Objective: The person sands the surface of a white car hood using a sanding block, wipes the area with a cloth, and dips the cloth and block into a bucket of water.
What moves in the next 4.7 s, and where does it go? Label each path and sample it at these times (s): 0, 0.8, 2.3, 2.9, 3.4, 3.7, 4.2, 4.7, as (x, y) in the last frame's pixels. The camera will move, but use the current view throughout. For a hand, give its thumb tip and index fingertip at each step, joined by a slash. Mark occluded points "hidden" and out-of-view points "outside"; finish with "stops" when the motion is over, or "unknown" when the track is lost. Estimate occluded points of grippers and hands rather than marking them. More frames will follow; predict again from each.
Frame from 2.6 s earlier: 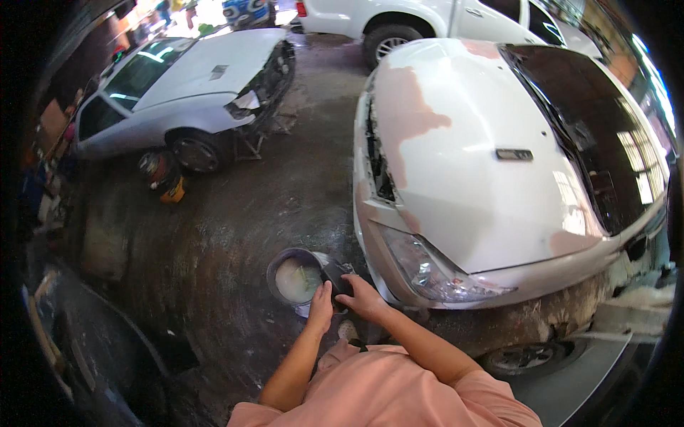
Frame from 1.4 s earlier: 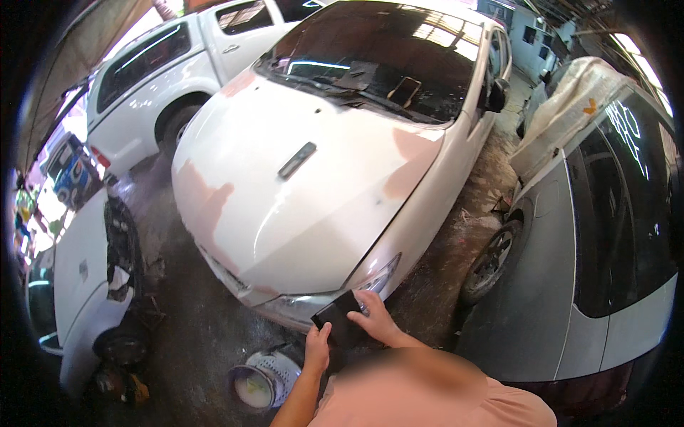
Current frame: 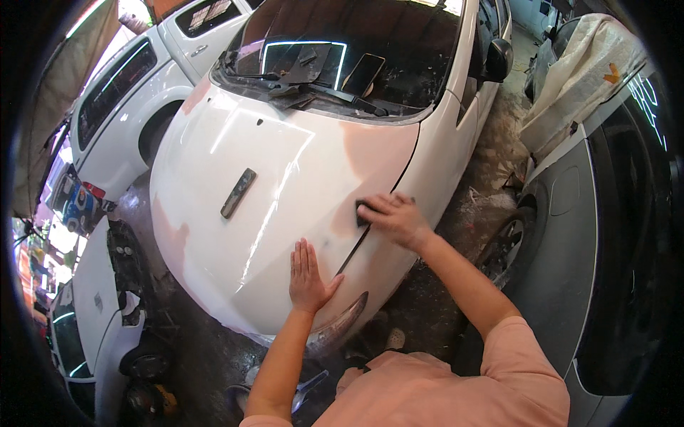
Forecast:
black sandpaper sheet: (364, 211) (375, 201) (370, 194) (410, 158) (443, 207) (455, 227) (469, 250) (463, 250)
right hand: (371, 231)/(356, 217) (378, 227)/(365, 212) (387, 201)/(375, 186) (408, 177)/(409, 157) (454, 243)/(461, 228) (471, 265)/(475, 256) (469, 254)/(471, 247) (464, 254)/(466, 247)

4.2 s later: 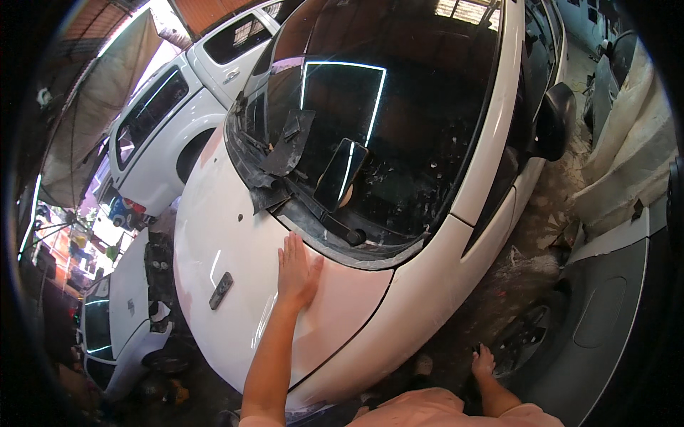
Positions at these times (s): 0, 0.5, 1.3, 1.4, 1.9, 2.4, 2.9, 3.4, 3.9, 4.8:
black sandpaper sheet: (477, 350) (471, 348) (471, 352) (470, 350) (470, 349) (468, 351) (468, 353) (435, 376) (249, 419) outside
left hand: (320, 259)/(295, 237) (353, 297)/(347, 274) (341, 281)/(350, 272) (353, 285)/(362, 275) (370, 281)/(382, 273) (330, 276)/(342, 268) (359, 280)/(362, 271) (381, 364)/(383, 347) (256, 425)/(260, 414) outside
right hand: (474, 355)/(482, 345) (470, 353)/(476, 344) (469, 357)/(475, 348) (468, 355)/(474, 346) (467, 354)/(474, 343) (467, 356)/(474, 346) (465, 357)/(472, 347) (427, 387)/(433, 368) (252, 426)/(250, 409) outside/(240, 421)

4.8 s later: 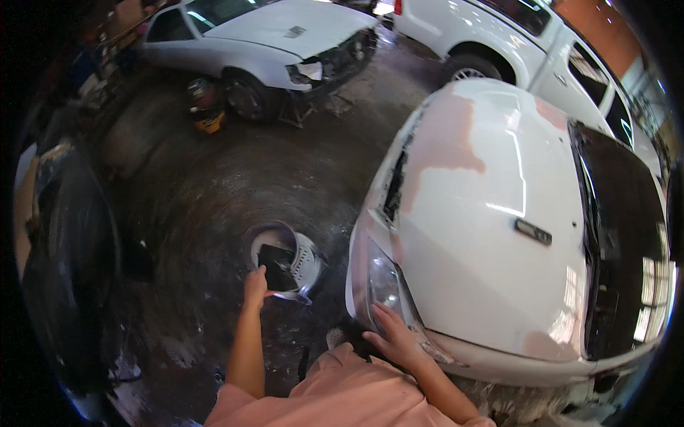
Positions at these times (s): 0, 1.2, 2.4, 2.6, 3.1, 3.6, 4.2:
black sandpaper sheet: (277, 267) (570, 355) (571, 295) (570, 323) (570, 321) (575, 349) (557, 346)
left hand: (262, 267)/(267, 271) (510, 284)/(516, 263) (511, 285)/(516, 263) (510, 282)/(514, 260) (506, 280)/(513, 259) (506, 281)/(513, 259) (513, 302)/(519, 282)
right hand: (366, 337)/(375, 307) (561, 357)/(570, 342) (571, 293)/(569, 292) (567, 324)/(565, 322) (565, 325)/(562, 324) (569, 352)/(569, 346) (552, 348)/(555, 332)

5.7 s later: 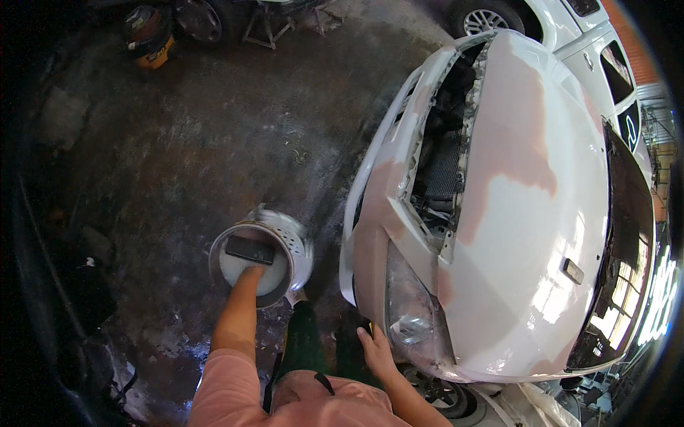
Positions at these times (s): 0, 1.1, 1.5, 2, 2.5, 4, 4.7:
black sandpaper sheet: (354, 326) (301, 261) stops
black and yellow sanding block: hidden hidden (237, 269) (226, 272) (253, 275) hidden (245, 283)
yellow-green cloth: hidden (256, 282) (267, 269) (271, 278) (271, 278) hidden (261, 258)
left hand: (269, 262)/(265, 254) (248, 268)/(254, 268) (240, 270)/(236, 264) (221, 274)/(220, 266) (241, 274)/(243, 267) (286, 231)/(277, 222) (256, 272)/(257, 272)
right hand: (361, 329)/(362, 321) (309, 301)/(307, 290) (343, 331)/(342, 319) (344, 334)/(342, 320) (351, 341)/(349, 327) (331, 346)/(331, 336) (344, 344)/(342, 333)

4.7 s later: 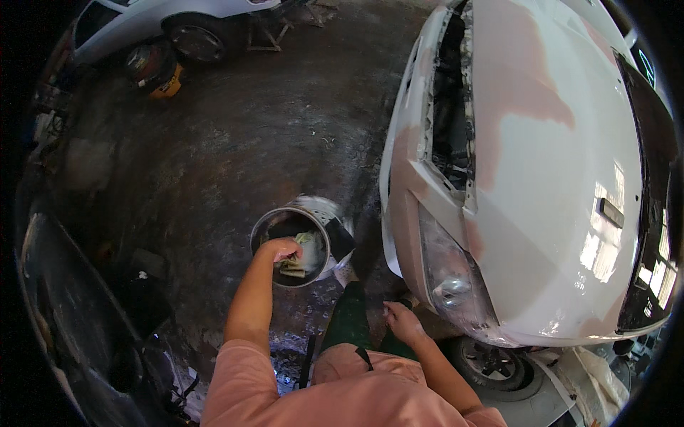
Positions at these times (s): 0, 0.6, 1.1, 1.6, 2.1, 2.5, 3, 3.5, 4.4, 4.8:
black and yellow sanding block: (291, 267) (292, 269) (296, 257) (294, 254) (282, 250) (309, 277) (473, 383) (551, 348) (570, 318) (580, 319)
left hand: (300, 255)/(301, 255) (289, 269)/(288, 257) (292, 258)/(289, 255) (300, 265)/(288, 256) (278, 245)/(274, 245) (311, 286)/(306, 280) (473, 380)/(473, 375) (516, 335)/(521, 323) (568, 278)/(586, 259) (565, 276)/(585, 257)
right hand: (387, 315)/(385, 304) (385, 318)/(384, 307) (386, 315)/(384, 303) (383, 315)/(380, 303) (377, 326)/(377, 311) (387, 346)/(389, 330) (474, 388)/(476, 385) (545, 354)/(559, 339) (568, 313)/(584, 313) (577, 314)/(591, 316)

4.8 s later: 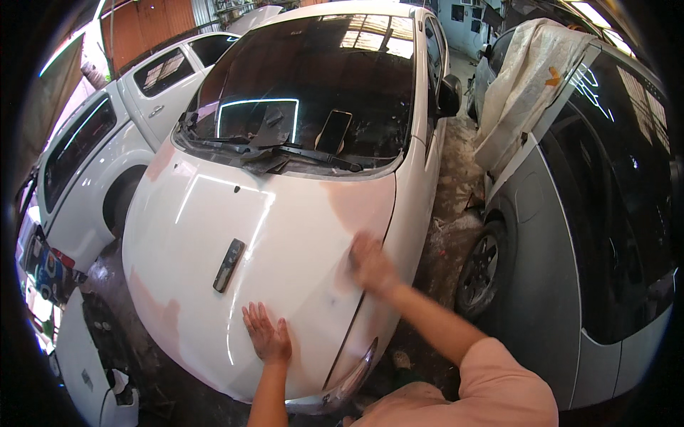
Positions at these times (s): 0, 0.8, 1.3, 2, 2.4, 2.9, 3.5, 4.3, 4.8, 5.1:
black and yellow sanding block: (358, 256) (366, 201) (389, 185) (380, 196) (355, 198) (337, 205) (320, 235) (308, 256) (310, 231) (300, 199)
left hand: (281, 322)/(260, 305) (278, 323)/(258, 305) (283, 320)/(263, 302) (276, 325)/(255, 308) (274, 328)/(252, 312) stops
right hand: (349, 267)/(358, 237) (354, 205)/(370, 187) (370, 193)/(387, 176) (369, 211)/(371, 190) (351, 211)/(350, 192) (329, 217)/(330, 196) (318, 257)/(308, 230) (306, 275)/(292, 246) (306, 246)/(300, 219) (293, 212)/(293, 189)

